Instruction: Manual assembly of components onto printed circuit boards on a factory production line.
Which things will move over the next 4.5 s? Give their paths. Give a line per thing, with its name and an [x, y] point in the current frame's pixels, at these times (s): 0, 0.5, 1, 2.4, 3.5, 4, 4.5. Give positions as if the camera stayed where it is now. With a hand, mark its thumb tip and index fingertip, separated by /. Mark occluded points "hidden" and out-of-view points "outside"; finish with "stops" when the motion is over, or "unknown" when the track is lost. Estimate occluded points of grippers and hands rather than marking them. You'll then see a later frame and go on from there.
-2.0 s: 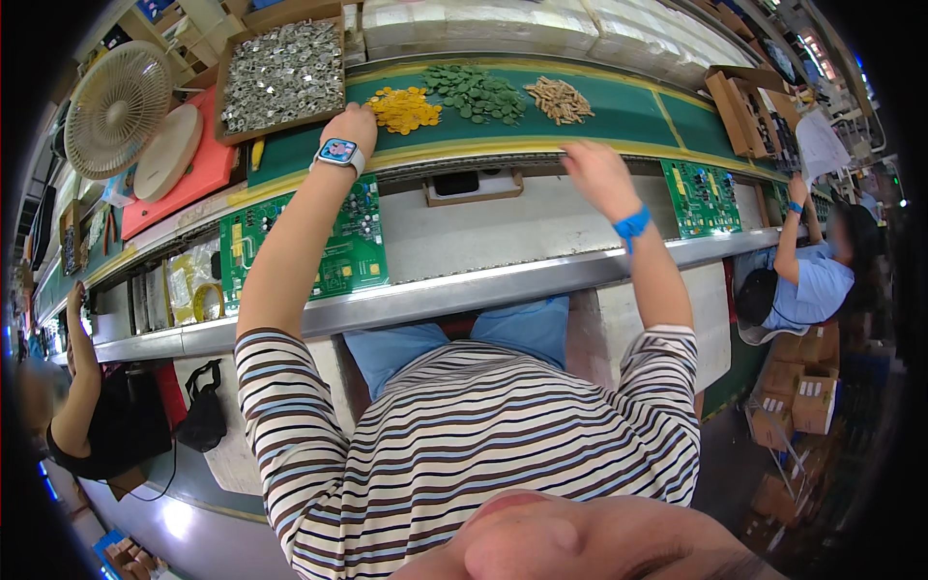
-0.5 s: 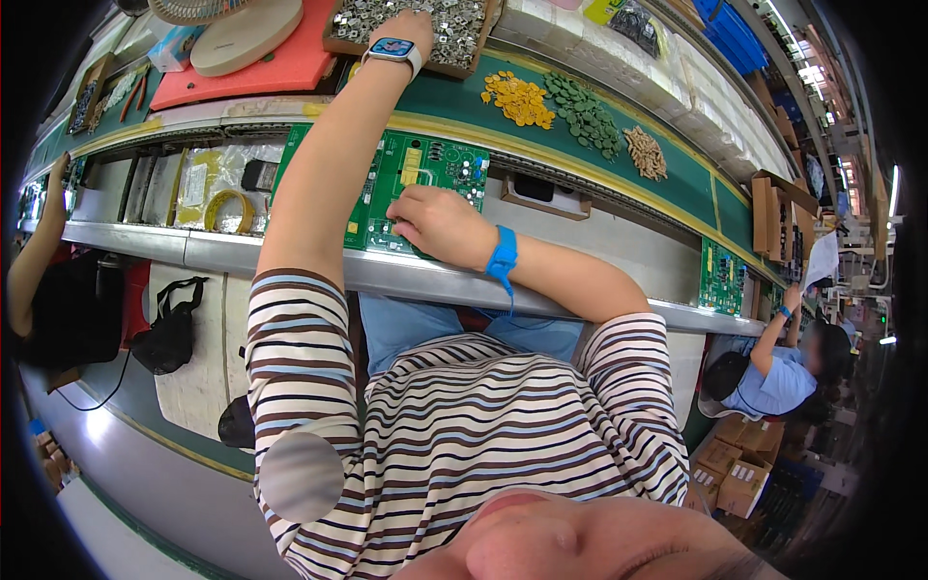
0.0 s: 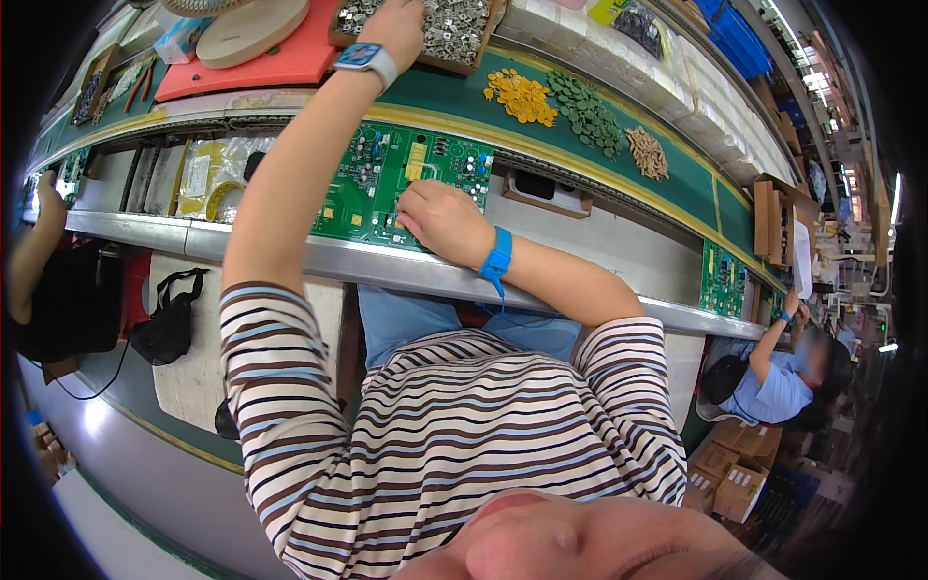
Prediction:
small square metal terminal: [400, 220] [417, 220] [421, 223] [511, 233] stops
left hand: [410, 20]/[416, 13] [311, 177]/[312, 163] [301, 193]/[300, 186] [355, 187]/[350, 176] [529, 106]/[527, 100] [338, 182]/[338, 172] [345, 185]/[345, 178]
right hand: [403, 220]/[408, 211] [412, 220]/[414, 214] [417, 217]/[420, 213] [586, 136]/[591, 128] [610, 136]/[615, 126] [493, 192]/[487, 182] [491, 199]/[485, 191]

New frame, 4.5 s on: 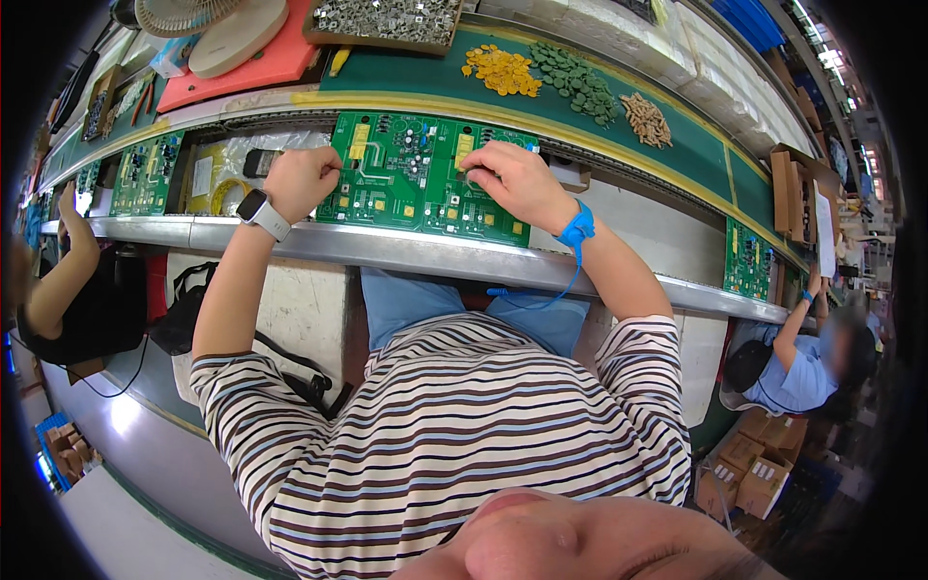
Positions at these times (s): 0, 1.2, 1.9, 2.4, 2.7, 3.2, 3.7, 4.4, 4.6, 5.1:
yellow disc capacitor: hidden hidden hidden [513, 88] [503, 138] [480, 227] [480, 230] [483, 231] [483, 231] hidden
left hand: [334, 172]/[334, 166] [346, 175]/[344, 171] [349, 173]/[346, 169] [457, 76]/[455, 73] [461, 72]/[459, 68] [460, 73]/[469, 66] [469, 77]/[472, 72] [360, 219]/[365, 209] stops
right hand: [474, 174]/[468, 167] [459, 186]/[455, 183] [461, 193]/[457, 193] [511, 90]/[516, 89] [515, 148]/[508, 142] [489, 233]/[484, 224] [487, 235]/[485, 231] [512, 203]/[518, 179] [626, 133]/[635, 119] [644, 130]/[645, 128]

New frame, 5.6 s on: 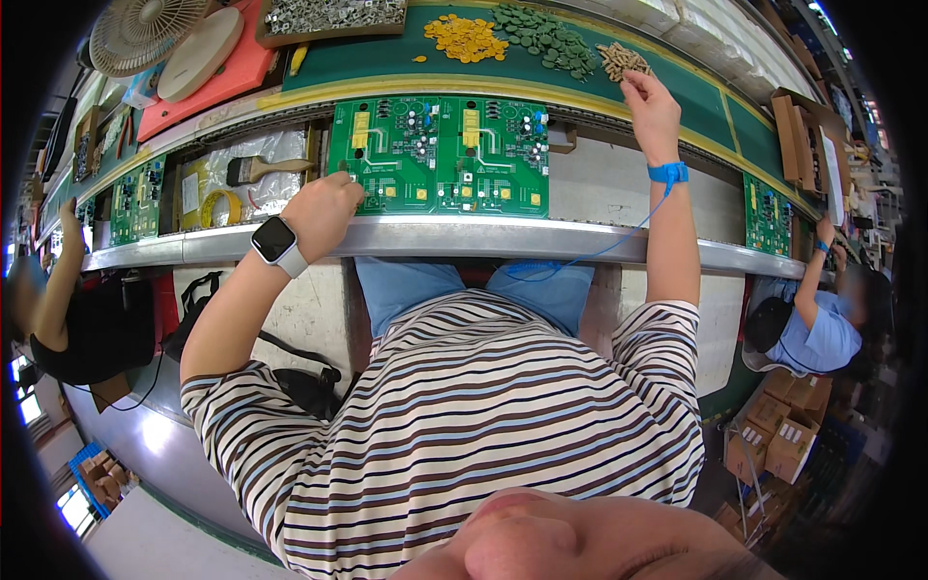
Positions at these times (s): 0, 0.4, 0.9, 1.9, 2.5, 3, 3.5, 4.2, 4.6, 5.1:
small beige resistor: hidden hidden hidden hidden [650, 76] [544, 122] stops
right hand: [624, 82]/[628, 75] [590, 107]/[590, 102] [566, 136]/[564, 132] [639, 72]/[639, 69] [660, 66]/[661, 66] [557, 124]/[550, 117] [548, 129]/[544, 123] [551, 130]/[548, 123] stops

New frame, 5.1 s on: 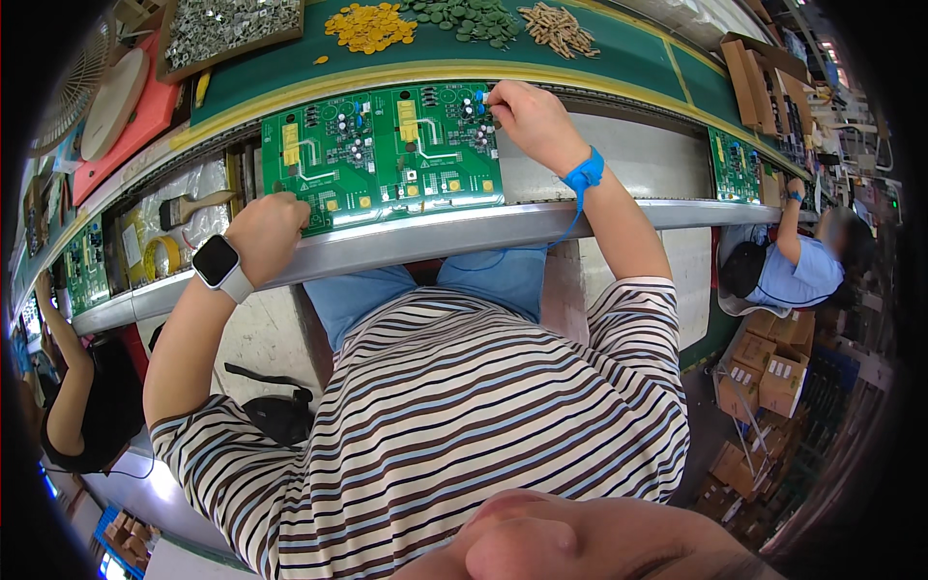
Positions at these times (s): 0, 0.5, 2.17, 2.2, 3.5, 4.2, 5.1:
green circuit board panel: [380, 154] [380, 154] [563, 139] [565, 140] [573, 146] stops
small beige resistor: [487, 104] [487, 103] [537, 91] [540, 92] hidden [578, 121] hidden
left hand: [289, 232]/[292, 229] [288, 232]/[292, 229] [517, 207]/[521, 197] [522, 208]/[527, 197] [338, 124]/[340, 107] [336, 135]/[339, 115] [389, 182]/[392, 179]
right hand: [496, 107]/[496, 101] [498, 106]/[495, 102] [549, 94]/[547, 86] [550, 97]/[547, 88] unknown

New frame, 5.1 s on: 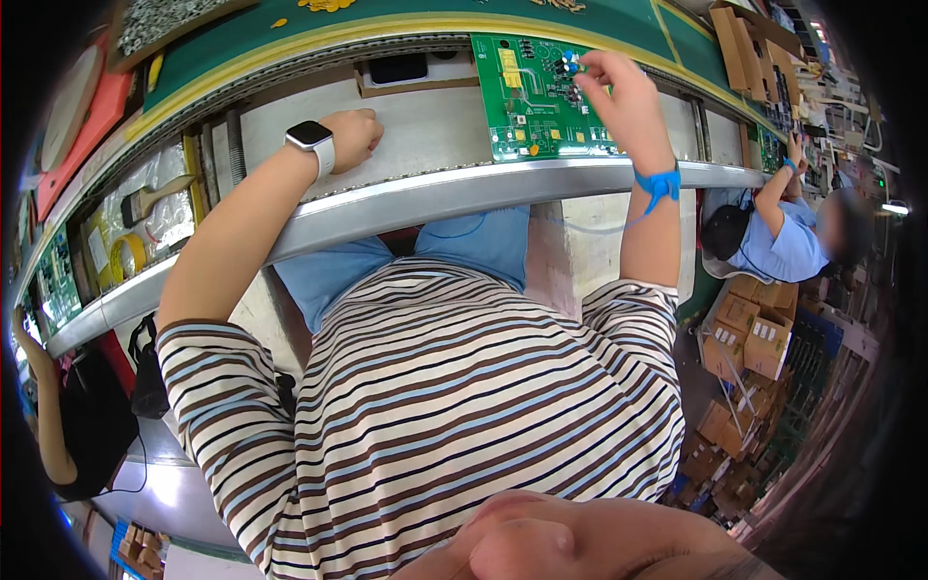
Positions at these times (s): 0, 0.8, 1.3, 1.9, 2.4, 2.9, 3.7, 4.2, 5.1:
green circuit board panel: [568, 100] [613, 107] [682, 107] [704, 120] stops
green circuit board panel: [58, 283] [58, 283] [58, 283] [57, 279] [70, 272] [120, 223] [196, 181] stops
left hand: [362, 149]/[365, 146] [490, 25]/[482, 5] outside [91, 265]/[60, 275] [104, 270]/[74, 265] [198, 239]/[156, 215] outside outside outside
right hand: [582, 78]/[587, 65] [465, 188]/[481, 159] [617, 121]/[625, 117] [465, 47]/[464, 36] outside outside [358, 2]/outside outside [257, 177]/[247, 169]

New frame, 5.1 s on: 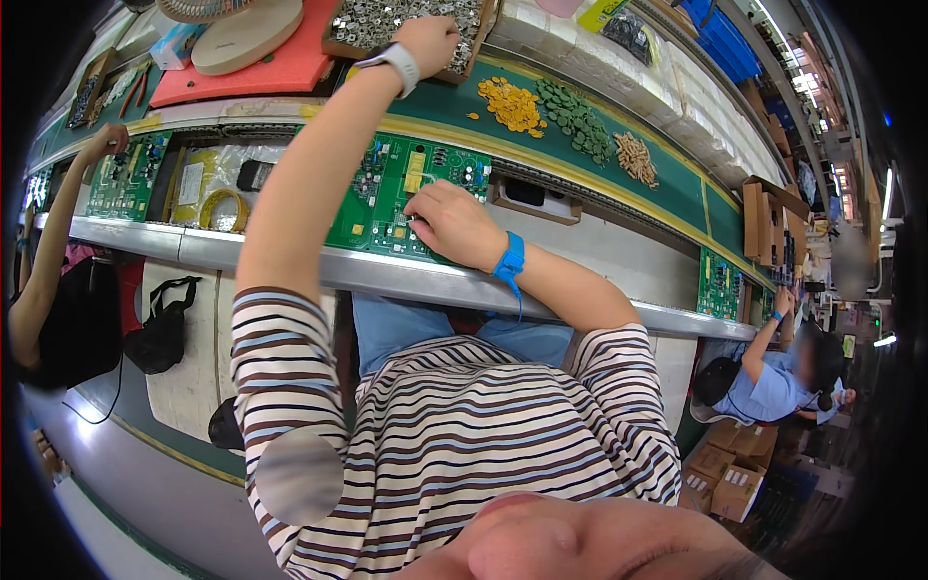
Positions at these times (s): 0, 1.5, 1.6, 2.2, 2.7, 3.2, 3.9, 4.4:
green disc component: hidden [569, 113] [567, 111] [511, 133] [438, 192] [422, 196] [425, 200] [425, 205]
left hand: [451, 35]/[454, 30] [356, 191]/[362, 162] [412, 189]/[420, 164] [515, 149]/[518, 123] [306, 170]/[318, 151] [302, 191]/[304, 178] stops
right hand: [416, 223]/[413, 213] [567, 119]/[572, 106] [563, 119]/[570, 101] [519, 137]/[511, 134] [444, 205]/[440, 192] [429, 206]/[421, 193] [431, 208]/[425, 198] [429, 211]/[428, 205]

